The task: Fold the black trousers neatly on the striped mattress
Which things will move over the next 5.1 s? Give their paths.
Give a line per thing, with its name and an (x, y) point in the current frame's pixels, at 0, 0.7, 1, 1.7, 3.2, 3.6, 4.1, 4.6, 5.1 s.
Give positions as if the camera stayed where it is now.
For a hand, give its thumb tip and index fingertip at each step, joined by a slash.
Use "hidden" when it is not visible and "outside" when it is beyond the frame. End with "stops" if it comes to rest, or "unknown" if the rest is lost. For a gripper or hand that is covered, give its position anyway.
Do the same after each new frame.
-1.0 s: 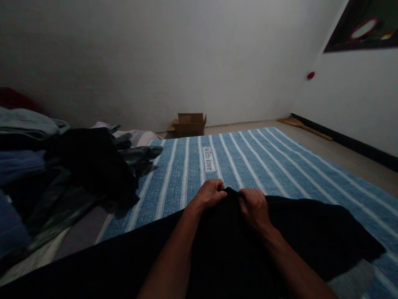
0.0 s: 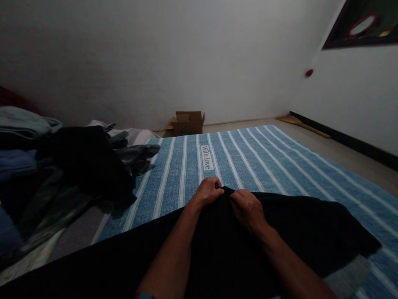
left hand: (222, 192)/(221, 192) (218, 194)/(220, 193) (219, 195)/(221, 195) (221, 190)/(218, 190) (224, 192)/(220, 189) (221, 191)/(219, 191) (220, 190)/(221, 190) (225, 188)/(225, 184) (224, 188)/(223, 187)
right hand: (233, 200)/(231, 204) (234, 199)/(233, 205) (234, 198)/(233, 204) (234, 198)/(232, 205) (225, 210)/(225, 213) stops

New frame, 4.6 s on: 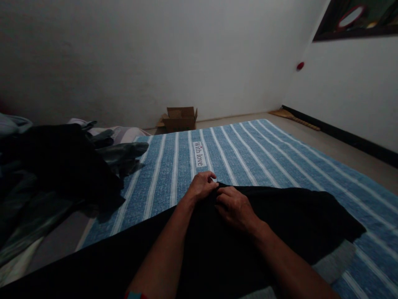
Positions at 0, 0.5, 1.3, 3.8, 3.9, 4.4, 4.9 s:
black trousers with grey side panel: (208, 243) (207, 243) (204, 229) (259, 199) (258, 201) (199, 224) (200, 230)
left hand: (218, 184)/(217, 181) (216, 185)/(215, 184) (213, 184)/(209, 186) (213, 187)/(210, 190) (213, 187)/(210, 193) (216, 190)/(210, 195) (215, 190)/(215, 193)

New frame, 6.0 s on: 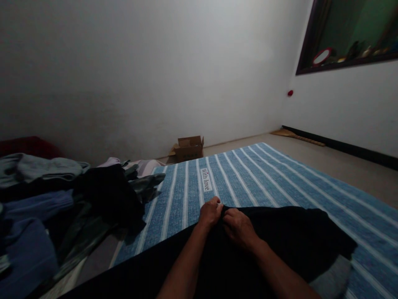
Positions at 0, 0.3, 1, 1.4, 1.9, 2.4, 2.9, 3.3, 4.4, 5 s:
black trousers with grey side panel: (216, 257) (217, 258) (225, 272) (191, 265) (188, 275) (189, 281) stops
left hand: (221, 204)/(221, 204) (219, 202)/(219, 203) (228, 228)/(227, 214) (231, 232)/(233, 220) (234, 232)/(237, 217) (235, 237)/(237, 228) stops
right hand: (226, 224)/(225, 227) (232, 223)/(233, 225) (248, 242)/(245, 241) (249, 242)/(246, 241) (217, 215)/(216, 214) (204, 218)/(205, 211) (213, 222)/(210, 221) (212, 228)/(213, 224) (206, 224)/(210, 224) (196, 230)/(209, 221)

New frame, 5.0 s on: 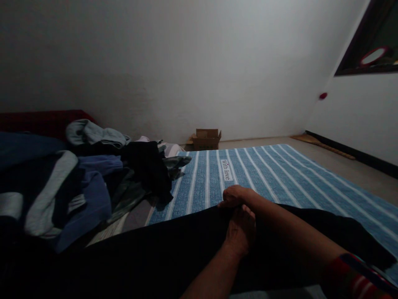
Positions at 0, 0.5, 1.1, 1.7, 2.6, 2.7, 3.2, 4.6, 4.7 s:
right hand: (218, 208)/(228, 204) (221, 201)/(228, 202) (219, 205)/(233, 203) (224, 206)/(237, 205) (228, 204)/(239, 204) (227, 205)/(240, 205) (230, 207)/(238, 204) (240, 201)/(239, 202) (240, 201)/(238, 202)

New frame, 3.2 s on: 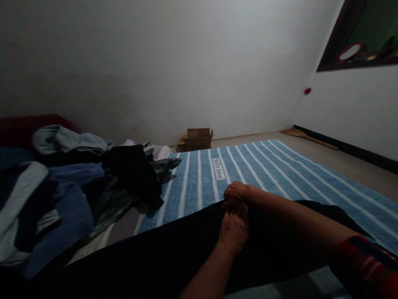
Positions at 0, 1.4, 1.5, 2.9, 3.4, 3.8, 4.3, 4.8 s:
black trousers with grey side panel: (201, 248) (202, 245) (202, 245) (203, 240) (203, 238) (205, 240) (207, 222) (212, 222)
right hand: (223, 208)/(231, 203) (233, 200)/(231, 201) (233, 200)/(231, 201) (232, 200)/(233, 197) (235, 197)/(234, 196) (233, 193)/(237, 195) (236, 188)/(239, 188) (241, 189)/(245, 187)

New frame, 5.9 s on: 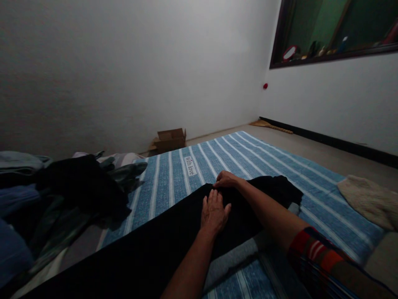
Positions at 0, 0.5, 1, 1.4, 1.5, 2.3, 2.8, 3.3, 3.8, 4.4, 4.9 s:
black trousers with grey side panel: (183, 233) (184, 232) (186, 231) (186, 228) (186, 228) (191, 222) (192, 224) (193, 224) stops
left hand: (228, 205)/(221, 192) (228, 205)/(222, 190) (230, 205)/(224, 192) (229, 204)/(223, 192) (228, 204)/(223, 192) (242, 202)/(235, 191) (243, 203)/(236, 191) (250, 198)/(242, 187) (252, 199)/(246, 188) (252, 198)/(245, 187) (258, 194)/(249, 184)
right hand: (213, 186)/(219, 188) (208, 186)/(211, 185) (230, 187)/(234, 187) (229, 184)/(233, 184) (230, 185)/(231, 182) (236, 184)/(240, 183) (239, 181)/(243, 181) (240, 180)/(244, 181) (253, 180)/(254, 181) (252, 178)/(255, 179) (259, 177)/(263, 179)

